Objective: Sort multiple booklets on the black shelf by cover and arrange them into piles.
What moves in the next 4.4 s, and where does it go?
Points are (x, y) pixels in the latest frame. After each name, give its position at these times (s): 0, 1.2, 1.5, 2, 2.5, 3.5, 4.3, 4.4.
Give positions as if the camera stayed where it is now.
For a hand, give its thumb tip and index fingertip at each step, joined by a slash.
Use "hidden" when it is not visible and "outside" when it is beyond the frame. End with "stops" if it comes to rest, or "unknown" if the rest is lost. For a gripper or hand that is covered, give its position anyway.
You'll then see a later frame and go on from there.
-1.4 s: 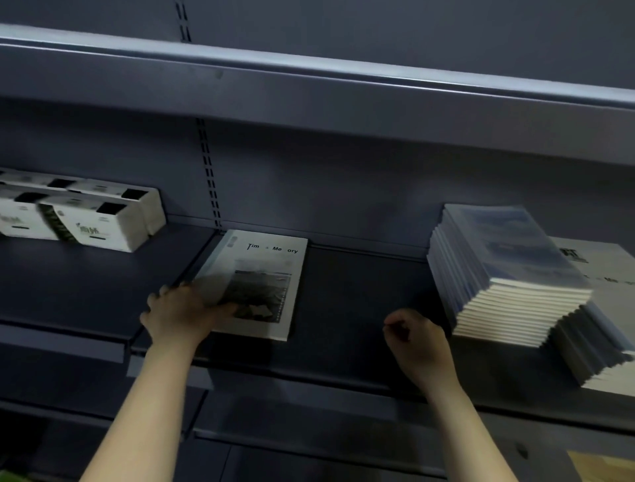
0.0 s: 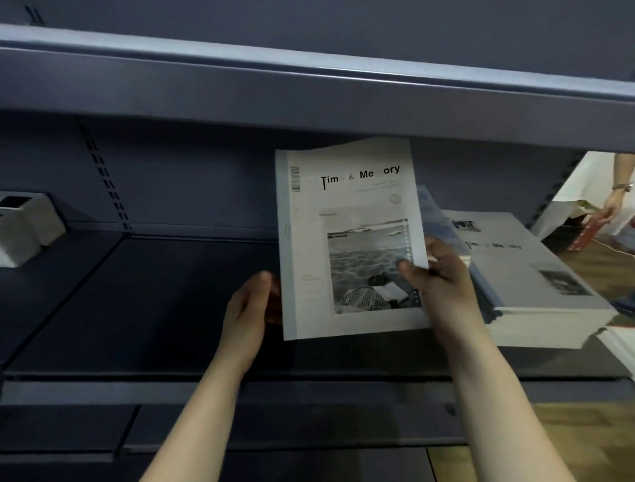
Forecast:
white "Time & Memory" booklet: (352, 241) (540, 268) (530, 256) (520, 257) (528, 258) stops
left hand: (264, 273)/(286, 289) (358, 316)/(349, 288) (357, 316)/(349, 289) (361, 316)/(355, 297) (449, 318)/(429, 321) (512, 311)/(467, 276) (421, 255)/(434, 249) (381, 247)/(385, 233)
right hand: (398, 266)/(399, 244) (578, 279)/(583, 275) (573, 268)/(576, 265) (554, 265)/(574, 262) (594, 285)/(579, 282) (616, 297)/(567, 286) (545, 264)/(536, 245) (499, 255)/(485, 240)

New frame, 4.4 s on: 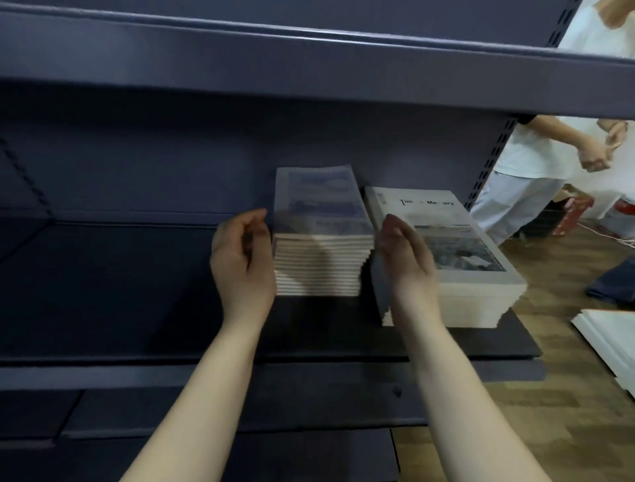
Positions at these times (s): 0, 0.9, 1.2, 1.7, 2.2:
left hand: (260, 224)/(265, 209) (269, 216)/(300, 225) (275, 234)/(287, 231) (280, 232)/(296, 234) (278, 262)/(280, 246)
right hand: (390, 231)/(384, 217) (369, 238)/(361, 230) (364, 238)/(361, 222) (360, 239)/(354, 227) (343, 262)/(350, 237)

